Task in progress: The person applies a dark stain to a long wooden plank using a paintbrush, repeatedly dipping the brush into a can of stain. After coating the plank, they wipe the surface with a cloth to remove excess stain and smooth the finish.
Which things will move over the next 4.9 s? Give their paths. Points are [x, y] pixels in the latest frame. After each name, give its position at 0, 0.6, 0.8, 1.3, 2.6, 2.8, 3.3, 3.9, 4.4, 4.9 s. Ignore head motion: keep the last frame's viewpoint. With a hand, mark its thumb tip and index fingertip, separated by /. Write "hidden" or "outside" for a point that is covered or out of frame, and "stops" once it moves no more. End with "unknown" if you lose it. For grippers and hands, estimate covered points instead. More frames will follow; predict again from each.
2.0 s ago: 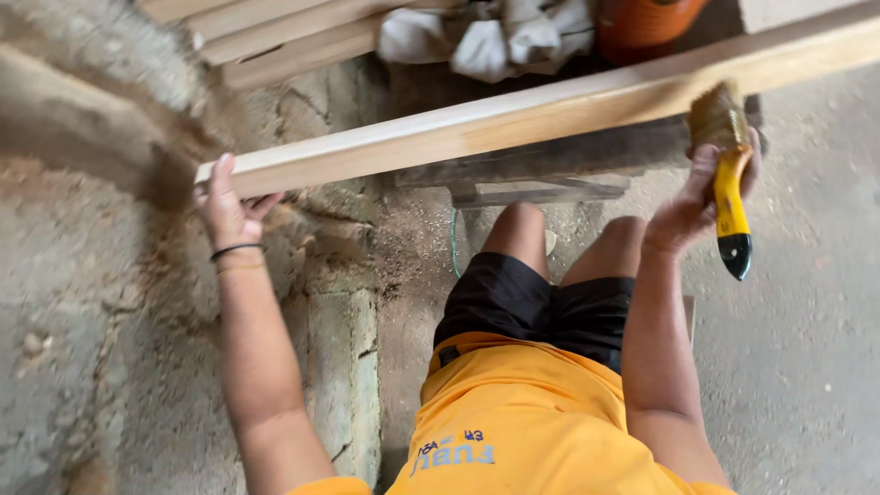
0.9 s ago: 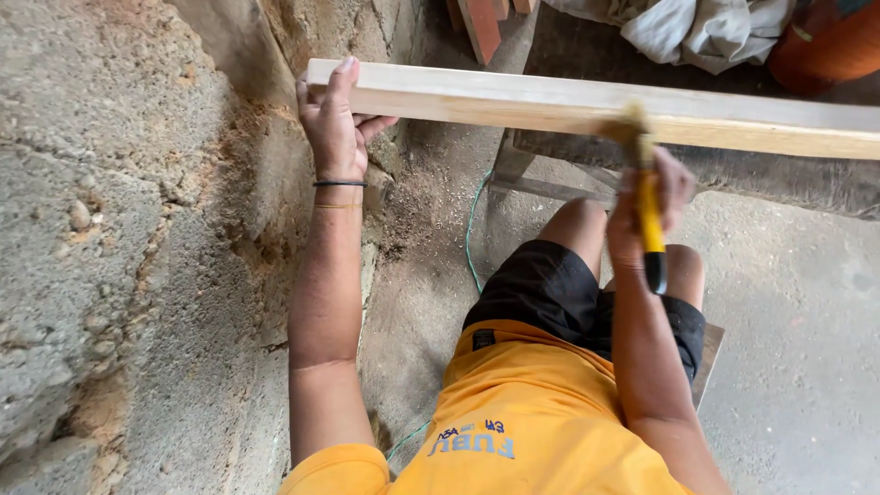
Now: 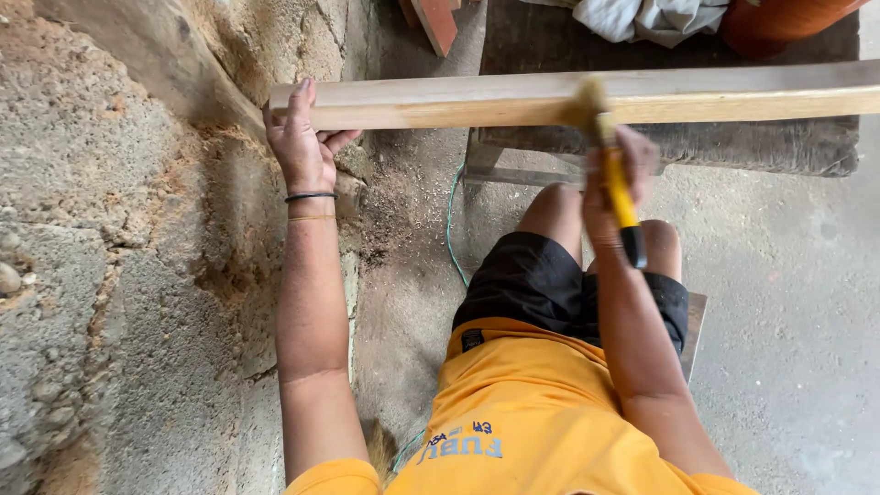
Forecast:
yellow-handled paintbrush: [615, 173] [546, 166] [489, 170] [674, 163] [621, 135] [694, 126] [556, 96] [320, 129] [339, 175] [299, 188]
long wooden plank: [605, 98] [587, 89] [601, 85] [589, 80] [628, 97] [603, 98] [516, 109] [484, 118] [477, 101] [458, 119]
left hand: [304, 87]/[297, 99] [310, 68]/[302, 84] [311, 58]/[303, 77] [310, 52]/[309, 68] [289, 90]/[284, 95] [286, 97]/[299, 98] [281, 140]/[324, 105] [313, 147]/[340, 101] [311, 160]/[339, 116] [306, 130]/[319, 125]
right hand: [601, 153]/[610, 131] [531, 170]/[549, 136] [473, 162]/[480, 134] [665, 138]/[678, 124] [580, 126]/[598, 93] [639, 112]/[663, 86] [514, 120]/[512, 81] [337, 139]/[343, 130] [343, 177]/[331, 178] [287, 179]/[289, 181]

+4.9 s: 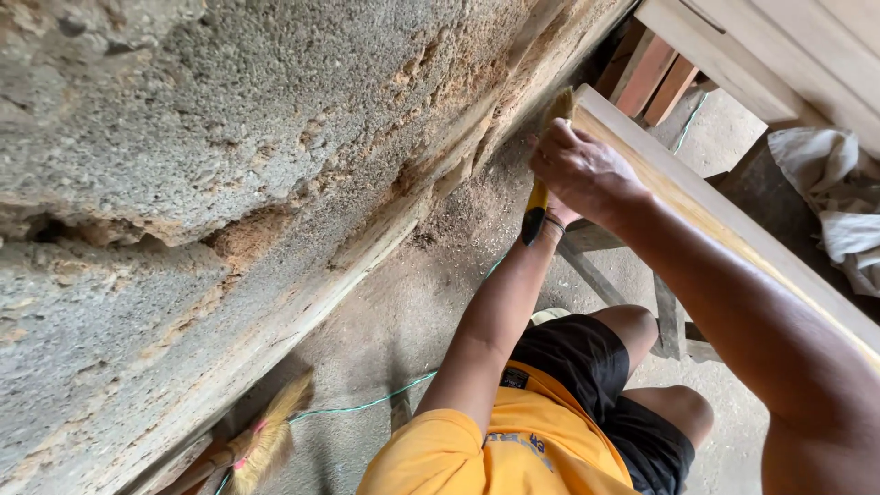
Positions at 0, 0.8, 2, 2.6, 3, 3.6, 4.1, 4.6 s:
yellow-handled paintbrush: [546, 168] [527, 179] [556, 181] [671, 231] [548, 151] [673, 270] [613, 193] [618, 150]
long wooden plank: [722, 227] [718, 238] [725, 242] [715, 222] [728, 243] [705, 238] [715, 242] [717, 230]
left hand: [589, 133]/[589, 135] [562, 143]/[562, 147] [527, 130]/[586, 124] [525, 136]/[581, 140] [537, 130]/[593, 131] [525, 136]/[587, 137] [537, 135]/[606, 146] [531, 136]/[599, 130]
right hand: [547, 154]/[541, 156] [545, 172]/[538, 171] [562, 167]/[549, 161] [675, 235]/[678, 231] [574, 147]/[559, 135] [665, 261]/[675, 240] [615, 175]/[619, 158] [615, 176]/[596, 147]

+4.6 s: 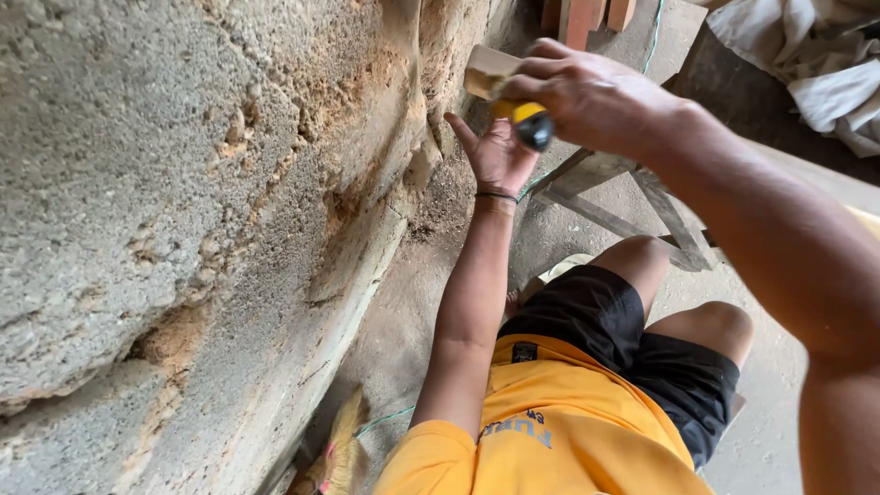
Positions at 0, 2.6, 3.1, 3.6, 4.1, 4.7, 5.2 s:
yellow-handled paintbrush: [513, 109] hidden hidden outside outside hidden hidden
long wooden plank: [681, 138] [813, 216] stops
left hand: [447, 113]/[510, 82] [431, 226]/[466, 203] [617, 243]/[616, 253] outside outside outside outside

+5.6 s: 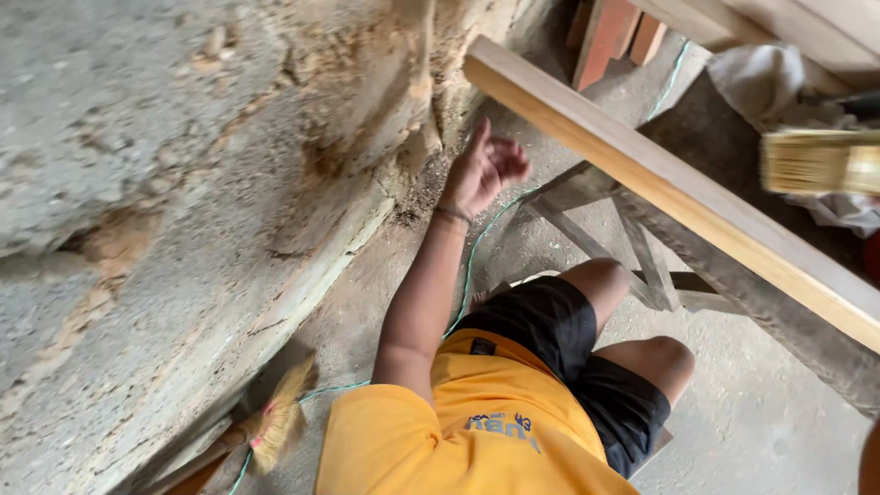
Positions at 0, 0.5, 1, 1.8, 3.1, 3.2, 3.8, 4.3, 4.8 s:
yellow-handled paintbrush: hidden [476, 46] [584, 166] [563, 186] [651, 261] [686, 236] [555, 28] [610, 51] outside
long wooden plank: [687, 197] [643, 170] [665, 172] [642, 151] [674, 193] stops
left hand: [488, 121]/[517, 146] [423, 69]/[490, 69] [411, 75]/[484, 69] [397, 76]/[479, 68] [418, 66]/[485, 63] [433, 62]/[484, 62] [454, 62]/[484, 64] stops

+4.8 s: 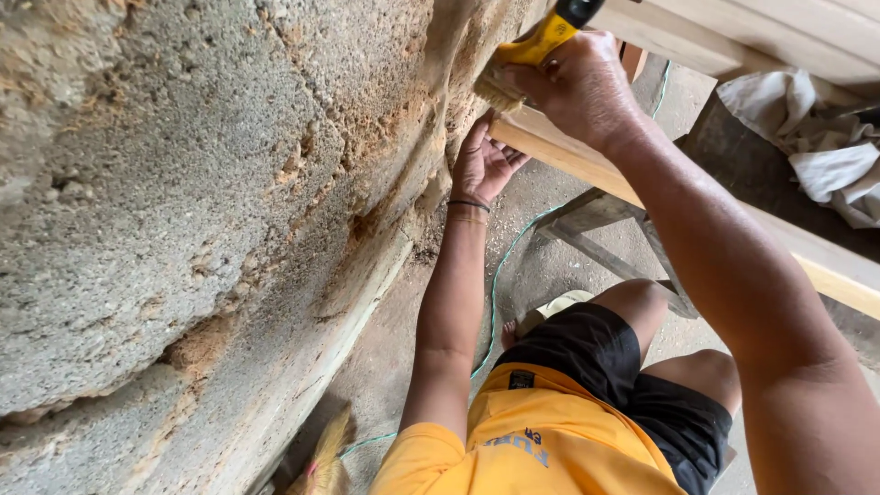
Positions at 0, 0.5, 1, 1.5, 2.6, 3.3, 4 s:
yellow-handled paintbrush: [539, 44] [557, 51] [658, 117] [844, 207] outside [685, 154] outside
long wooden plank: [701, 213] [698, 216] [699, 212] [722, 224] [738, 238] [749, 236] [778, 255]
right hand: [511, 70]/[502, 54] [535, 78]/[526, 64] [627, 134]/[637, 130] [814, 215]/[841, 218] [846, 253]/[863, 228] [664, 168]/[663, 146] outside

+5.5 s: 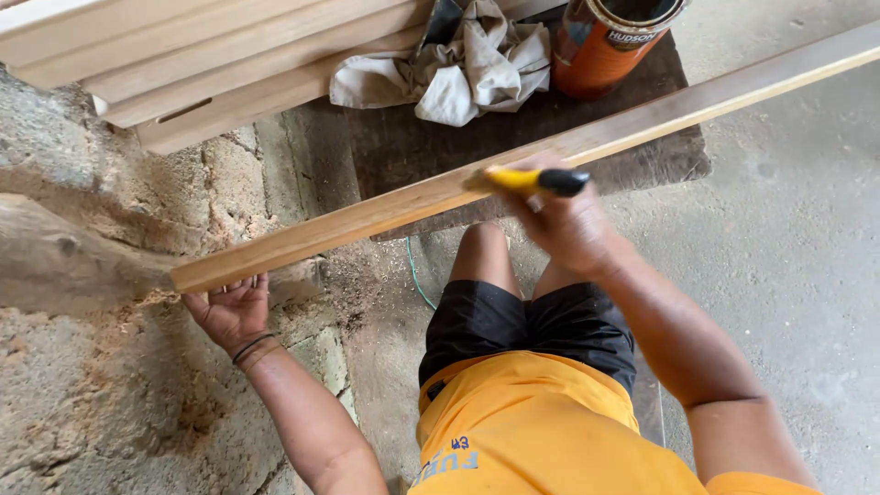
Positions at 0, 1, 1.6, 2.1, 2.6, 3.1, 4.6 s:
yellow-handled paintbrush: [520, 180] [577, 183] outside outside outside outside outside
left hand: [184, 285]/[213, 261] [185, 281]/[214, 259] [191, 277]/[222, 263] [197, 282]/[231, 271] [188, 283]/[219, 262] [188, 280]/[221, 260] [188, 286]/[217, 269]
right hand: [504, 192]/[497, 170] [578, 193]/[547, 164] outside outside outside outside outside

